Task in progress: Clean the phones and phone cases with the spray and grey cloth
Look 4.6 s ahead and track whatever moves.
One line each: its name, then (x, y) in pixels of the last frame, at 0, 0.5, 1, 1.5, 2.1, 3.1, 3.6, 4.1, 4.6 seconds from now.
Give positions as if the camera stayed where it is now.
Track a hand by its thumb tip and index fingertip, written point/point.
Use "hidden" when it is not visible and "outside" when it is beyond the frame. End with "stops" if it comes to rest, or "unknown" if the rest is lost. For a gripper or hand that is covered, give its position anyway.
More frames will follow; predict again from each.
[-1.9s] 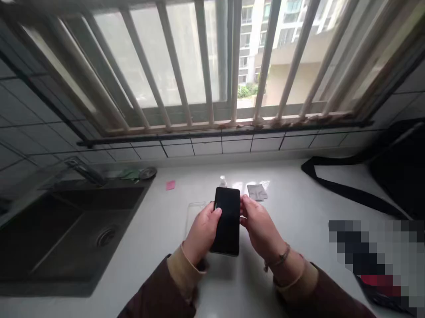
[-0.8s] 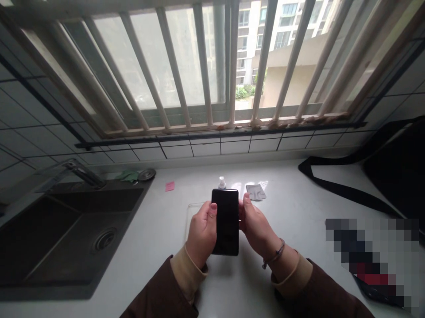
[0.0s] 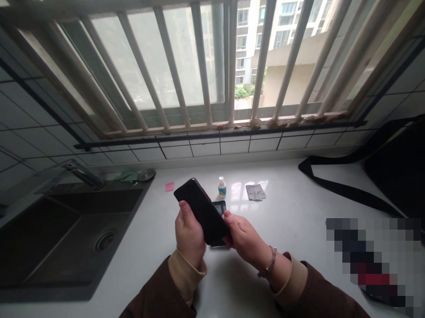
black smartphone: (203, 212) (201, 212) (205, 214) (205, 217) (202, 210) (213, 215) (213, 215) (217, 217) (236, 200)
dark phone case: (203, 212) (202, 212) (208, 213) (208, 215) (205, 211) (213, 215) (214, 215) (214, 218) (206, 214)
left hand: (184, 204)/(203, 208) (182, 202)/(199, 200) (194, 197)/(211, 203) (194, 196)/(206, 214) (184, 196)/(210, 193) (196, 197)/(220, 198) (198, 198)/(219, 198) (202, 200)/(218, 197) (193, 195)/(215, 197)
right hand: (223, 213)/(223, 242) (223, 219)/(222, 240) (215, 238)/(215, 243) (215, 242)/(211, 244) (221, 222)/(218, 215) (233, 207)/(230, 221) (227, 208)/(225, 212) (226, 208)/(225, 220) (249, 193)/(233, 198)

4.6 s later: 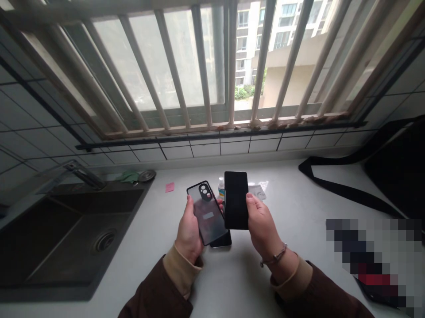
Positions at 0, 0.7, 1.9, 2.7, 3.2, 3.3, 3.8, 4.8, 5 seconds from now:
black smartphone: (236, 201) (221, 211) (205, 206) (204, 206) (231, 229) (240, 233) (275, 228) (271, 232) (271, 231)
dark phone case: (207, 214) (222, 221) (243, 223) stops
left hand: (193, 196)/(215, 197) (208, 200)/(224, 200) (186, 195)/(208, 191) (182, 196)/(205, 191) (225, 215)/(241, 216) (234, 223)/(248, 221) (240, 229)/(242, 234) (243, 239)/(245, 239) (243, 239)/(244, 239)
right hand: (249, 193)/(233, 198) (235, 201)/(229, 212) (247, 203)/(246, 193) (248, 200)/(251, 198) (243, 193)/(235, 192) (241, 194)/(234, 199) (264, 190)/(261, 199) (258, 203)/(268, 202) (258, 204)/(268, 202)

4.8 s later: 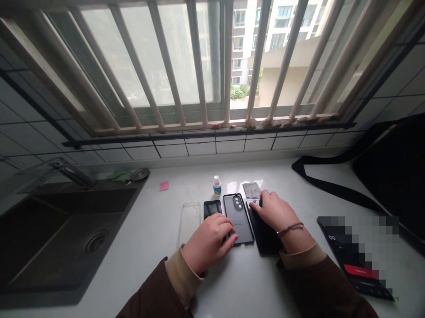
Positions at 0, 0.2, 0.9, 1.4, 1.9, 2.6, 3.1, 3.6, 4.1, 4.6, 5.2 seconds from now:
black smartphone: (264, 230) (265, 229) (261, 241) stops
grey cloth: (252, 190) (252, 190) (251, 190) (238, 188) (224, 213) (223, 210) (228, 212) (226, 212) (227, 212) (227, 213) (227, 219)
left hand: (238, 237)/(239, 237) (237, 237)/(238, 237) (237, 236)/(239, 236) (223, 210)/(228, 206) (221, 207)/(225, 206) (220, 206)/(224, 204) (223, 208)/(227, 208) (217, 205)/(223, 206) (217, 206)/(221, 208) (221, 209)/(225, 207) (223, 208)/(228, 212)
right hand: (252, 202)/(262, 200) (253, 202)/(262, 200) (251, 195)/(255, 199) (248, 190)/(241, 192) (235, 203)/(231, 204) (230, 211)/(230, 212) (232, 202)/(234, 205) (233, 199)/(235, 199) (231, 201)/(232, 204) (230, 204)/(229, 206) (229, 215)/(228, 216)

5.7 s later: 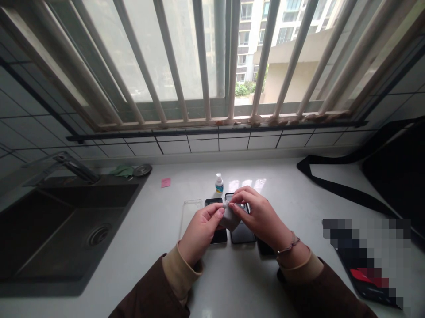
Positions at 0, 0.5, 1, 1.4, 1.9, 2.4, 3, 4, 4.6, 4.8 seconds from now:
grey cloth: (230, 217) (231, 218) (231, 218) (231, 218) (228, 217) (227, 221) (232, 218) (233, 207) stops
left hand: (226, 210)/(232, 206) (227, 210)/(233, 207) (227, 210)/(232, 208) (230, 212)/(235, 208) (227, 211)/(231, 210) (225, 211)/(229, 209) (229, 213)/(234, 210) (229, 212)/(226, 211) (226, 212)/(218, 208) (226, 216)/(221, 207)

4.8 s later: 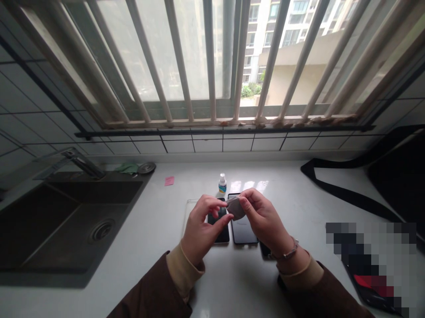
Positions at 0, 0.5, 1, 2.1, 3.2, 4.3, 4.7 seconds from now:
grey cloth: (236, 208) (236, 209) (234, 210) (237, 206) (231, 206) (216, 206) (214, 205)
left hand: (231, 216)/(226, 207) (234, 218)/(228, 212) (233, 215)/(226, 217) (234, 214)/(226, 219) (224, 204)/(224, 208) (215, 199)/(218, 196) (214, 198)/(216, 195)
right hand: (241, 199)/(241, 205) (240, 201)/(239, 206) (240, 200)/(240, 205) (248, 195)/(246, 199) (242, 194)/(235, 199) (230, 191)/(232, 186) (220, 179)/(218, 178)

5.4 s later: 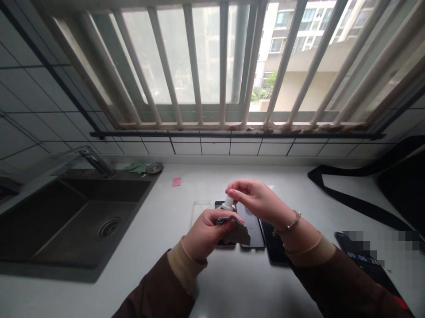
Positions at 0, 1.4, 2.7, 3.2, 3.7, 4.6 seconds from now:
grey cloth: (235, 230) (236, 220) (222, 205) (233, 209) (229, 207) (230, 207)
small spray bottle with blue label: (227, 209) (256, 204) (259, 225) (249, 224) (254, 218) (254, 222)
small clear bottle cap: (229, 198) (241, 191) stops
left hand: (237, 220)/(242, 224) (234, 212)/(241, 211) (215, 197)/(224, 194) (224, 202)/(233, 195) stops
right hand: (227, 193)/(227, 197) (265, 188)/(255, 188) (248, 207)/(240, 197) (238, 220)/(231, 205) (244, 209)/(244, 196) (254, 204)/(251, 235)

